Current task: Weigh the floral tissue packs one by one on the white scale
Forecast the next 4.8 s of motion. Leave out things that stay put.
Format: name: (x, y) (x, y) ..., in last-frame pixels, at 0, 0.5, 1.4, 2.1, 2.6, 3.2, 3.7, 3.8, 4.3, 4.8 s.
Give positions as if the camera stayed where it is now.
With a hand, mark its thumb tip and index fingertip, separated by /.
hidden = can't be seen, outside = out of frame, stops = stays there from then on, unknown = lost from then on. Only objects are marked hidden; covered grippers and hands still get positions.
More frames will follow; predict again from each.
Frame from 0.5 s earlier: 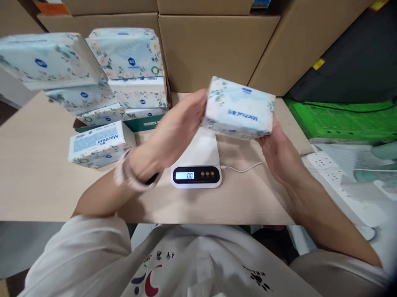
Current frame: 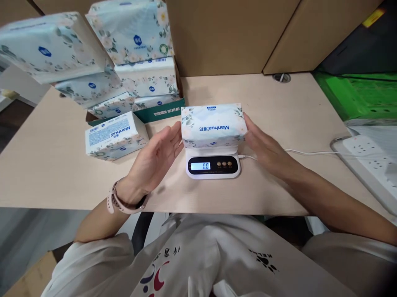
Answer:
floral tissue pack: (213, 125) (216, 124) (216, 124) (216, 124) (216, 124) (216, 124) (158, 141) (99, 160) (69, 147) (98, 142)
left hand: (173, 122)/(197, 121) (143, 122)/(171, 122) (143, 121)/(173, 120) (142, 121)/(173, 123) (142, 121)/(174, 122) (157, 125)/(180, 118) (96, 165)/(119, 120) (27, 194)/(24, 156) (55, 158)/(56, 157) (99, 168)/(88, 161)
right hand: (241, 135)/(237, 110) (299, 130)/(301, 92) (292, 131)/(287, 102) (292, 129)/(282, 100) (299, 132)/(292, 98) (267, 134)/(261, 107) (185, 186)/(193, 112) (136, 204)/(134, 122) (105, 153)/(93, 125) (143, 145)/(151, 112)

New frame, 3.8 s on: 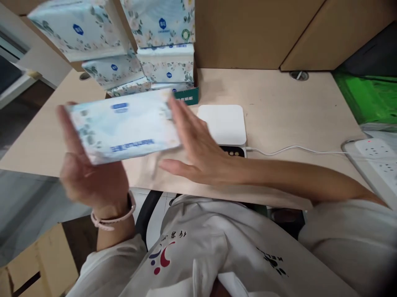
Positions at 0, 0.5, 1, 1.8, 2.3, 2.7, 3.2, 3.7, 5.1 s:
floral tissue pack: (133, 115) (133, 115) (133, 115) (243, 85) (225, 110) stops
floral tissue pack: (125, 126) (89, 122) (115, 122) stops
left hand: (70, 144)/(76, 107) (78, 129)/(77, 131) (118, 141)/(109, 133) (179, 120)/(206, 68) (190, 118)/(203, 96) (169, 114)/(186, 101) (168, 112)/(187, 101) (162, 110)/(188, 101) (162, 109)/(189, 100)
right hand: (155, 167)/(156, 98) (120, 131)/(110, 105) (159, 123)/(167, 96) (287, 128)/(274, 71) (261, 119)/(248, 99) (298, 131)/(315, 94) (330, 140)/(323, 93) (312, 129)/(302, 93) (297, 136)/(292, 97)

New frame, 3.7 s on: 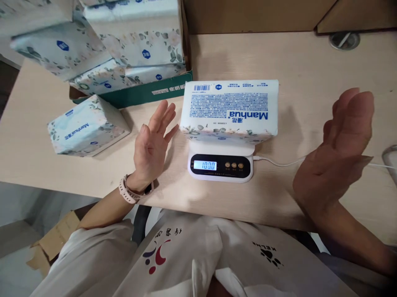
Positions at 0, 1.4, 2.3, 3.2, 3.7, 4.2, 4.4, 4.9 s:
floral tissue pack: (230, 111) (230, 111) (230, 111) (360, 79) (396, 59) stops
floral tissue pack: (88, 126) (88, 126) (88, 126) (88, 126) (88, 126) (86, 134) (71, 130) (229, 114)
left hand: (132, 124)/(173, 102) (129, 126)/(173, 100) (144, 114)/(166, 91) (396, 105)/(375, 44) (41, 125)/(17, 105) (14, 142)/(70, 126) outside/(31, 114) (185, 109)/(218, 87)
right hand: (365, 158)/(362, 92) (335, 166)/(342, 100) (299, 141)/(286, 98) outside (342, 52)/(373, 2) (51, 117)/(50, 103) (101, 145)/(108, 91) (335, 115)/(261, 98)

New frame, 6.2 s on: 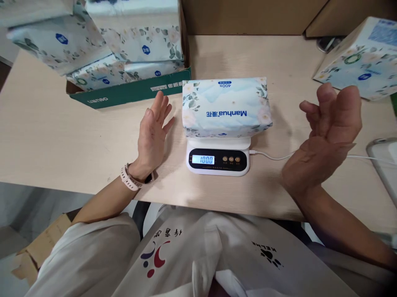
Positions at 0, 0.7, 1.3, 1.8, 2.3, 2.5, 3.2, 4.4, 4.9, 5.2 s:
floral tissue pack: (363, 58) (363, 58) (363, 58) (363, 58) (363, 58) (363, 58) (372, 62) (395, 66) stops
floral tissue pack: (226, 107) (226, 107) (226, 107) (226, 107) (226, 107) (255, 92) (305, 46) (325, 59) stops
floral tissue pack: outside outside outside outside outside outside outside hidden (234, 91) (224, 106)
left hand: (142, 107)/(168, 90) (147, 106)/(173, 94) (162, 114)/(170, 108) (181, 125)/(180, 91) (205, 133)/(214, 69) (233, 120)/(247, 46) (290, 63)/(301, 10) unknown
right hand: (325, 141)/(348, 94) (353, 155)/(353, 83) (348, 150)/(342, 86) (287, 124)/(269, 90) (277, 120)/(261, 80) (319, 96)/(296, 61) outside unknown

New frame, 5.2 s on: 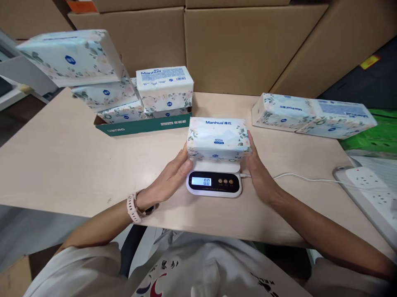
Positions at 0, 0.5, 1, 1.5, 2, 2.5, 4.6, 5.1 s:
floral tissue pack: (218, 139) (219, 137) (219, 137) (219, 137) (219, 137) (219, 137) hidden (376, 63)
left hand: (192, 161)/(196, 135) (170, 148)/(181, 131) stops
right hand: (246, 153)/(245, 128) (270, 160)/(269, 129) (274, 163)/(269, 130) (276, 162)/(270, 129) (273, 164)/(268, 129) (273, 164)/(268, 131) unknown

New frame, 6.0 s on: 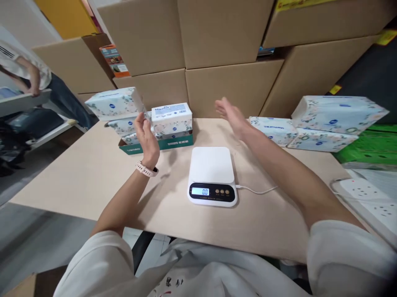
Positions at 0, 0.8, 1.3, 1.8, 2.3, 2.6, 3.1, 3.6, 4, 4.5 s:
floral tissue pack: (172, 119) (213, 153) stops
left hand: (146, 116)/(143, 113) (185, 161)/(197, 144) (174, 156)/(185, 146) (172, 155)/(184, 144) (163, 153)/(183, 142) (161, 152)/(180, 141) (162, 153)/(185, 143) (159, 153)/(185, 146) (163, 150)/(188, 148) (162, 150)/(187, 147)
right hand: (220, 95)/(212, 101) (237, 158)/(226, 141) (258, 154)/(258, 140) (255, 158)/(250, 144) (261, 158)/(243, 144) (264, 155)/(243, 141) (265, 158)/(244, 141) (269, 158)/(251, 141) (263, 161)/(244, 147) (262, 166)/(245, 148)

